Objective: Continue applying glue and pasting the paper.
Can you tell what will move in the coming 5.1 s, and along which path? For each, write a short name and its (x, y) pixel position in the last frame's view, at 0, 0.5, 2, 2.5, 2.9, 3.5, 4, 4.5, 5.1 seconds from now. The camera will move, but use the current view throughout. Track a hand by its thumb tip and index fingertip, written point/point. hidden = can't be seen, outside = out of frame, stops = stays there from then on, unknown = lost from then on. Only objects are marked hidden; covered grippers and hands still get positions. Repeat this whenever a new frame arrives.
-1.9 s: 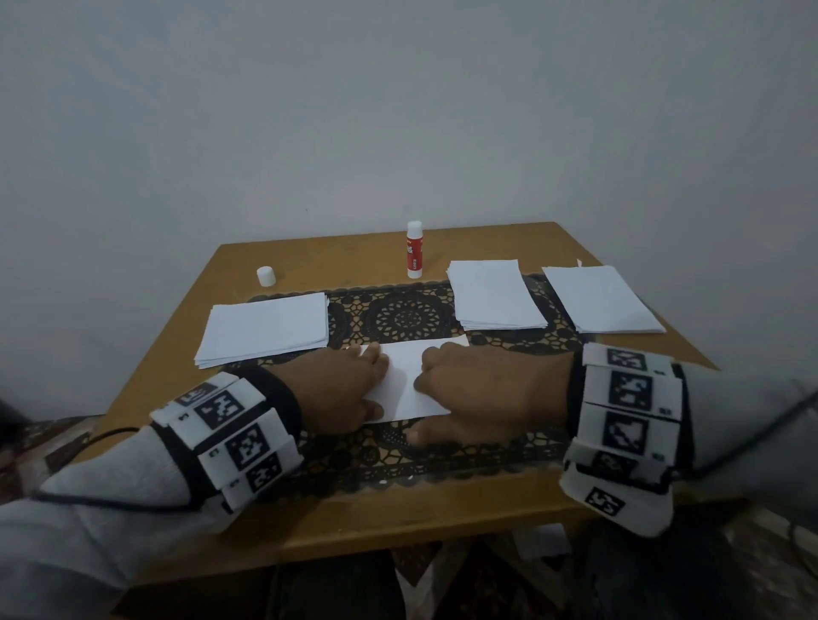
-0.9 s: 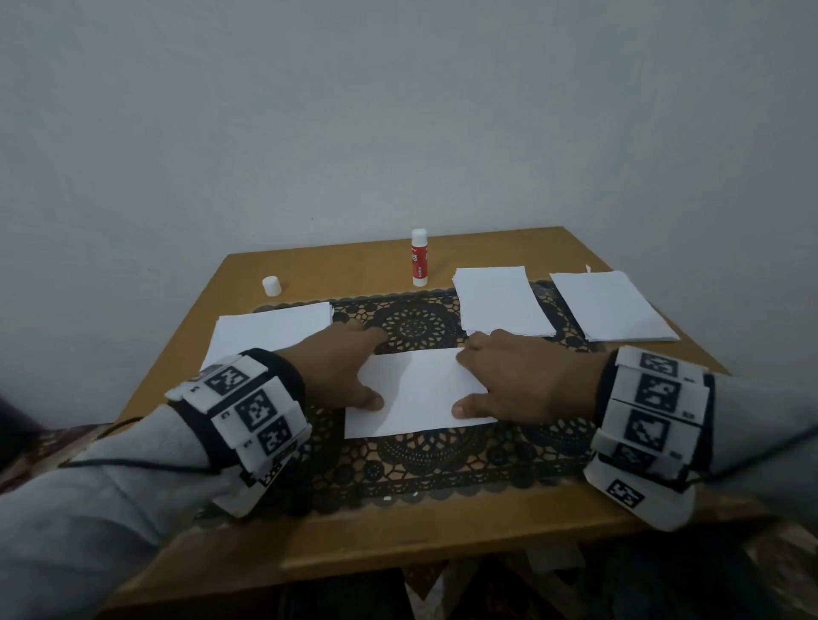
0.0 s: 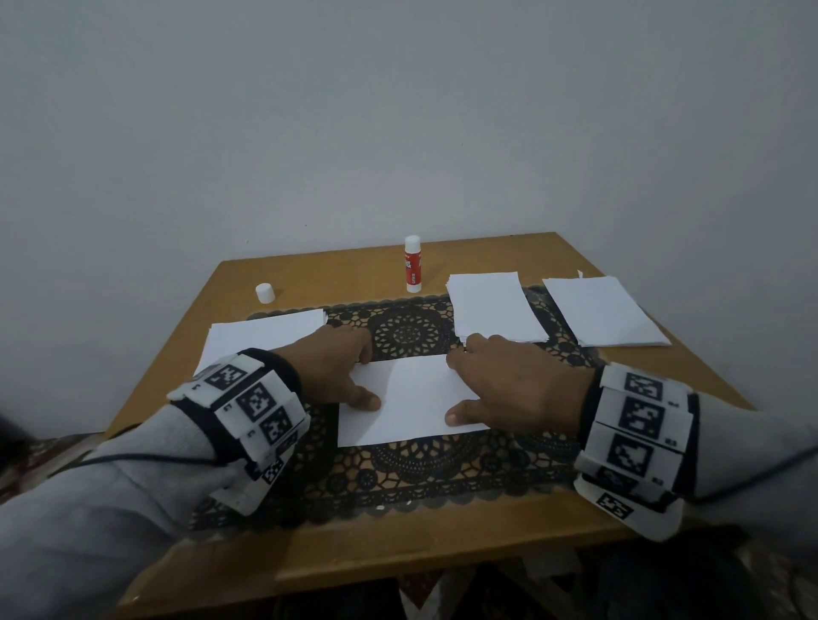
white glued paper sheet: (412, 399) (411, 399) (289, 303) (262, 338) (263, 343) (258, 338) stops
white paper sheet: (493, 306) (493, 306) (493, 306) (493, 306) (493, 306) (493, 306) (493, 306) (497, 308) (483, 327)
left hand: (385, 402)/(370, 363) (384, 403)/(368, 367) (245, 315)/(238, 304) (224, 354)/(202, 329) (224, 387)/(226, 345) (383, 331)/(386, 313) (488, 331)/(485, 314) (478, 321)/(480, 324) (445, 327)/(444, 332)
right hand: (443, 413)/(456, 371) (443, 413)/(453, 366) (353, 317)/(349, 329) (309, 337)/(327, 341) (321, 330)/(324, 335) (506, 296)/(521, 304) (524, 295)/(529, 301) (521, 292)/(525, 300) (514, 289)/(515, 294)

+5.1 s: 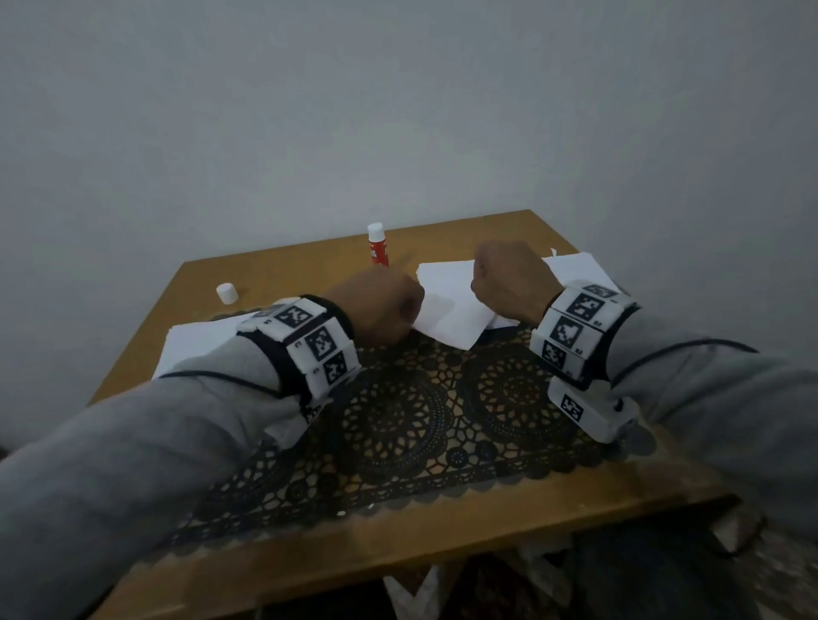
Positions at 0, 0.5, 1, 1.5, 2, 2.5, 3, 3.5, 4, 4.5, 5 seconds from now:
white paper sheet: (450, 314) (370, 390) (362, 392) (366, 394) (363, 393) (359, 394) (350, 401) (363, 398) (367, 395) stops
red and white glue stick: (378, 249) (378, 249) (378, 249) (379, 253) (366, 263) (345, 320) (300, 338) (326, 335) (379, 324) (383, 299) (384, 305)
left hand: (410, 318)/(410, 322) (290, 373)/(307, 386) (285, 370)/(330, 360) (325, 389)/(341, 358) (316, 390)/(333, 357) (315, 447)/(344, 411) (320, 448)/(343, 418) (321, 441)/(341, 420) (332, 421)/(351, 397) (336, 416)/(360, 385) (336, 418)/(359, 385)
right hand: (483, 272)/(485, 278) (482, 280)/(485, 284) (446, 281)/(452, 280) (370, 267)/(379, 261) (356, 278)/(376, 266) (321, 320)/(351, 304) (276, 333)/(295, 328) (303, 331)/(322, 326) (353, 325)/(375, 307) (350, 292)/(378, 267) (351, 292)/(378, 273)

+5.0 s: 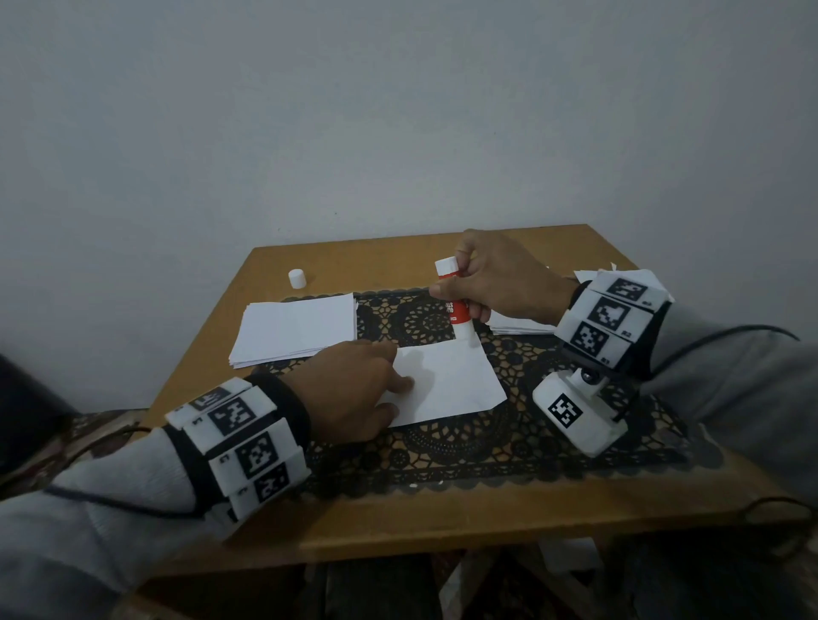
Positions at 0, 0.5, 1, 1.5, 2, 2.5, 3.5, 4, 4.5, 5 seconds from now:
white paper sheet: (437, 381) (435, 379) (443, 380) (443, 381) (438, 383) (428, 382) (415, 380) (415, 383) (414, 381) (412, 393)
red and white glue stick: (456, 300) (445, 303) (477, 317) (486, 342) (526, 332) (563, 317) (470, 306) (454, 317) (459, 363) (487, 364)
left hand: (406, 400)/(425, 373) (412, 424)/(424, 384) (433, 399)/(457, 361) (430, 394)/(451, 365) (435, 397)/(445, 348) (431, 394)/(438, 330) (415, 387)/(418, 348) (415, 388)/(417, 351) (414, 385)/(416, 353) (395, 346)/(425, 339)
right hand: (428, 285)/(454, 270) (424, 294)/(442, 276) (453, 303)/(465, 293) (461, 328)/(469, 322) (501, 312)/(509, 310) (533, 295)/(544, 291) (452, 306)/(454, 299) (442, 318)/(444, 310) (443, 365)/(442, 354) (467, 358)/(470, 361)

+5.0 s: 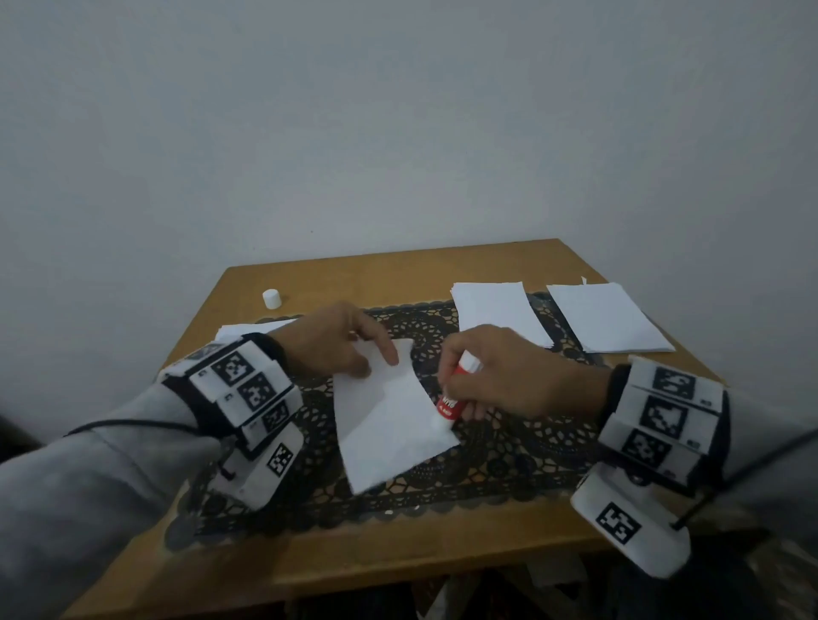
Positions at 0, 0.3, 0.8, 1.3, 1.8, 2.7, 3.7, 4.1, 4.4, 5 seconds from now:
white paper sheet: (387, 415) (409, 417) (417, 412) (415, 417) (409, 418) (385, 394) (396, 425) stops
white paper sheet: (606, 317) (606, 317) (606, 317) (606, 317) (606, 317) (606, 317) (606, 317) (606, 317) (606, 317) (568, 310)
red and white glue stick: (456, 387) (479, 337) (471, 352) (471, 381) (499, 418) (417, 270) stops
left hand: (369, 367)/(400, 360) (355, 417)/(401, 403) (378, 416)/(406, 384) (393, 421)/(417, 378) (380, 407)/(404, 382) (387, 416)/(403, 380) (384, 382)/(393, 374) (378, 381)/(387, 376) stops
right hand: (441, 378)/(444, 381) (468, 323)/(471, 326) (460, 342)/(460, 341) (459, 368)/(461, 366) (481, 429)/(484, 419) (422, 283)/(434, 271) (548, 321)/(552, 307) (590, 350)/(585, 334) (581, 344)/(587, 335) (585, 329)/(602, 332)

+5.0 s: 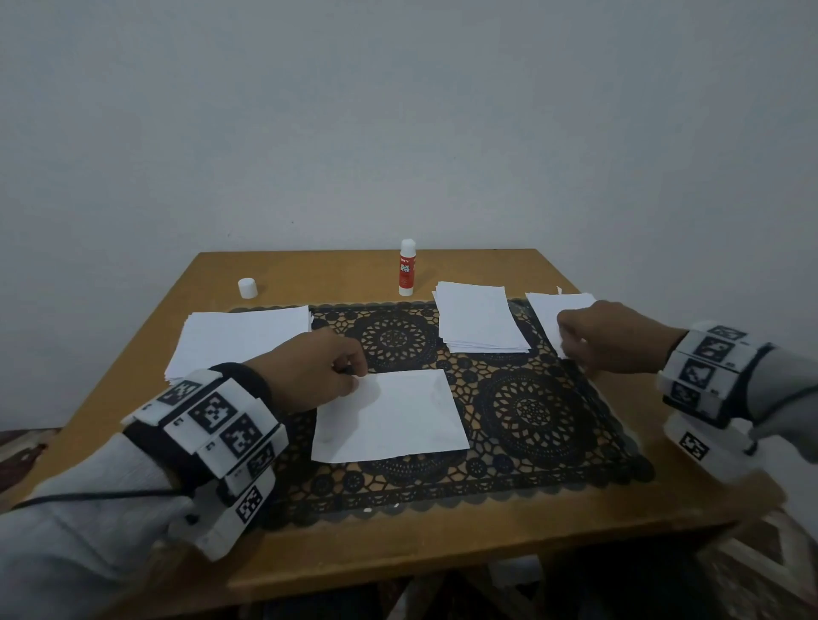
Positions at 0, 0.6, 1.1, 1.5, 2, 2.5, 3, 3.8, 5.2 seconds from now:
white paper sheet: (560, 313) (562, 313) (567, 324) (569, 293) (435, 332) (403, 359) (404, 373) (396, 406) (394, 423)
left hand: (359, 375)/(368, 370) (358, 375)/(367, 370) (358, 374)/(368, 369) (357, 373)/(366, 366) (371, 302)/(378, 335) (351, 319)/(329, 340) (354, 342)/(345, 312) (348, 369)/(346, 351) (350, 395)/(346, 361)
right hand: (561, 336)/(576, 340) (571, 327)/(585, 334) (592, 325)/(588, 316) (593, 276)/(612, 282) (481, 294)/(463, 297) (451, 344)/(462, 355) (449, 368)/(466, 378) (441, 384)/(466, 393) (436, 398)/(462, 386)

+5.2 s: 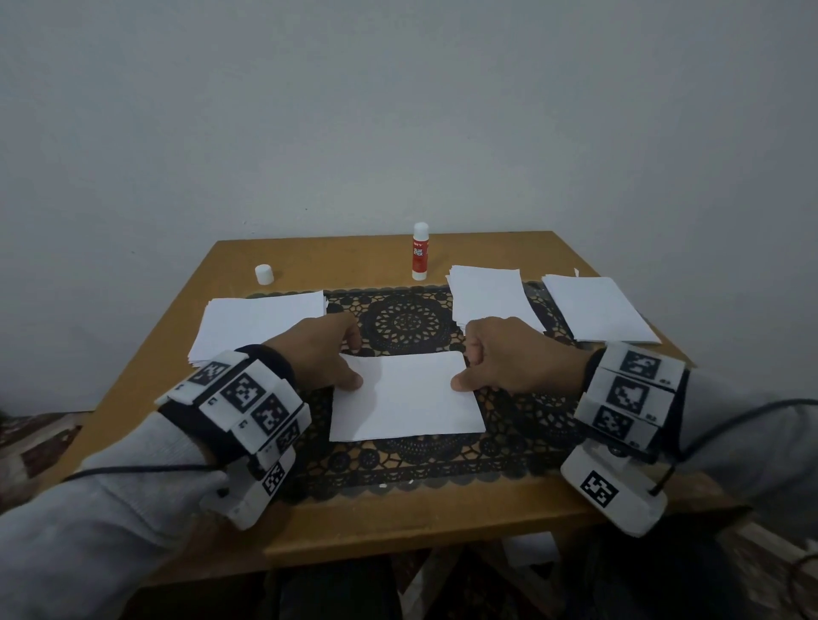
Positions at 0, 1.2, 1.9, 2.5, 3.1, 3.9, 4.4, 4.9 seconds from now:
white paper sheet: (405, 396) (403, 398) (402, 397) (398, 396) (365, 396) (356, 403) (376, 397) (404, 393)
left hand: (365, 377)/(360, 344) (361, 378)/(349, 375) (360, 378)/(352, 372) (361, 378)/(350, 371) (340, 348)/(345, 358) (337, 355)/(340, 351) (348, 368)/(344, 352) (347, 370)/(342, 356)
right hand: (449, 380)/(476, 368) (422, 429)/(470, 403) (418, 419)/(426, 346) (410, 473)/(409, 387) (363, 455)/(370, 378) (356, 429)/(353, 368) (361, 468)/(374, 380) (365, 545)/(358, 427)

